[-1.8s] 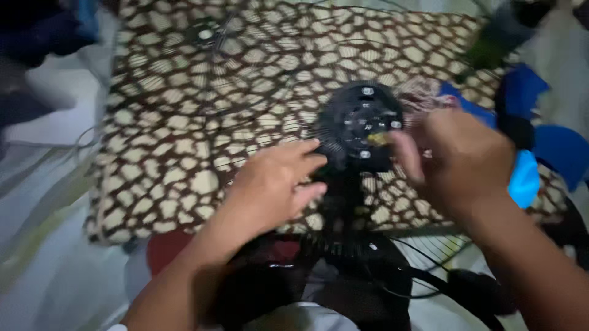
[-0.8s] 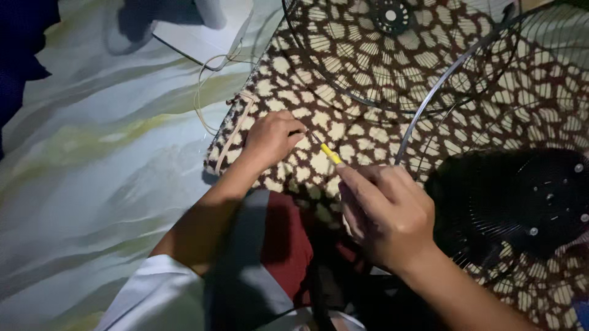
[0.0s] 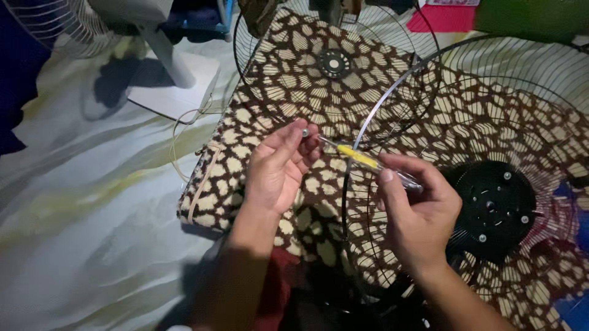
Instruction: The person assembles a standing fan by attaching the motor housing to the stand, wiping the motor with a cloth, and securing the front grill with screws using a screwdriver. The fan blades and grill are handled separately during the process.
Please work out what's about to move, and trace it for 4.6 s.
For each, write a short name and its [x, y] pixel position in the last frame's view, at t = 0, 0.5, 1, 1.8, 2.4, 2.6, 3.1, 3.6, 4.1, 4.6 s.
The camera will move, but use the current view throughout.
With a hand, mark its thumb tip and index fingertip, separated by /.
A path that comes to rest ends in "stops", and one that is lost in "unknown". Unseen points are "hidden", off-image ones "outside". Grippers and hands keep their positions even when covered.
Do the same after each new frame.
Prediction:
yellow and clear screwdriver: [372, 164] [366, 162] [368, 163] [477, 195] [545, 243] [542, 238] [529, 234] [521, 242] stops
small silver screw: [305, 132] [312, 135] [310, 139] [405, 172] [460, 225] [455, 222] [442, 216] [433, 223] stops
left hand: [295, 133]/[302, 124] [301, 138]/[301, 130] [308, 143]/[305, 127] [402, 179]/[403, 163] [457, 229]/[477, 189] [420, 234]/[435, 197] [427, 234]/[427, 197] [432, 231]/[434, 218] [435, 232]/[438, 222] [429, 231]/[436, 210]
right hand: [385, 173]/[386, 160] [381, 170]/[381, 158] [386, 171]/[386, 158] [506, 213]/[513, 198] [559, 246]/outside [555, 243]/[586, 230] [542, 239]/[569, 228] [533, 246]/[559, 229] [530, 248]/[555, 227] [531, 249]/[556, 224]

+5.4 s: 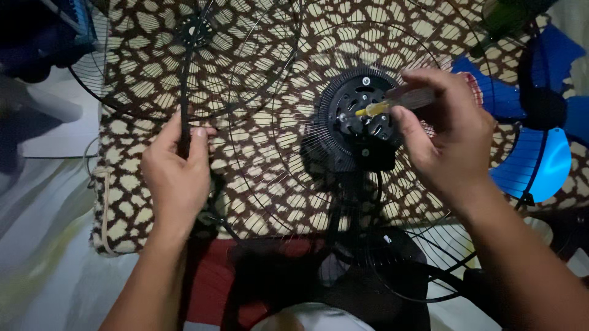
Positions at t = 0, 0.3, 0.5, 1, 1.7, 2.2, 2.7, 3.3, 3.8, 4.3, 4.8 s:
yellow and clear screwdriver: [388, 106] [381, 107] [380, 107] [375, 109] [360, 115] [355, 115] [352, 112] [347, 115] [348, 114] [344, 118] [340, 117]
small silver screw: [341, 117] [337, 119] [337, 119] [335, 121] [333, 120] stops
left hand: [199, 128]/[200, 110] [200, 126]/[194, 101] [201, 126]/[194, 98] [312, 176]/[315, 138] [323, 181]/[327, 134] [321, 180]/[326, 134] [322, 181]/[326, 136] [325, 181]/[330, 136] [323, 181]/[329, 137] stops
right hand: [397, 109]/[410, 77] [388, 111]/[398, 76] [386, 110]/[396, 76] [380, 109]/[390, 77] [360, 137]/[364, 104] [357, 123]/[381, 110] [354, 117]/[383, 103] [354, 112]/[386, 102] [353, 116]/[381, 103] [349, 111]/[380, 104] [346, 113]/[380, 102]

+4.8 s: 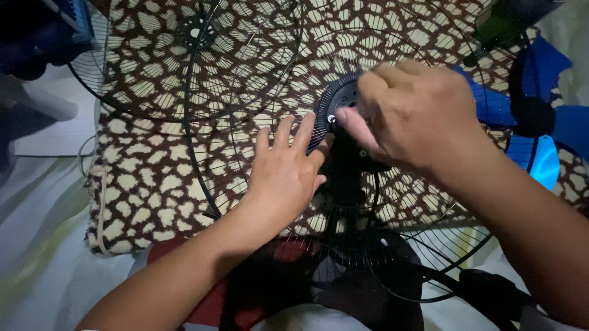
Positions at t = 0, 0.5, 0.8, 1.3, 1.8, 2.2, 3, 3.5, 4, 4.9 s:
right hand: [348, 113]/[381, 102] [347, 111]/[375, 95] [353, 110]/[379, 94] [348, 110]/[375, 97] [345, 111]/[375, 98] [343, 107]/[372, 96] [343, 109]/[378, 99] [351, 109]/[376, 89] [345, 108]/[371, 94] [335, 105]/[358, 90]

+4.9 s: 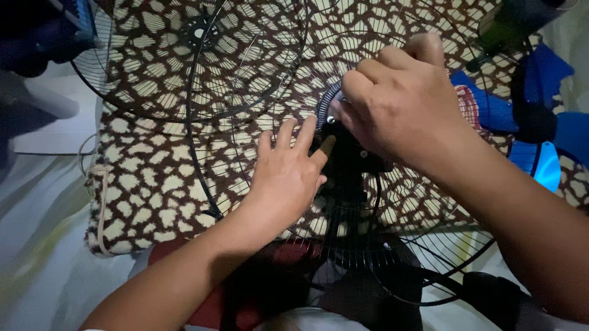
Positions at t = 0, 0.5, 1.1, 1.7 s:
left hand: [323, 181]/[326, 145] [323, 179]/[330, 138] [322, 178]/[328, 138] [325, 160]/[327, 114]
right hand: [336, 105]/[358, 91] [339, 112]/[362, 98] [339, 109]/[360, 96] [473, 36]/[485, 28]

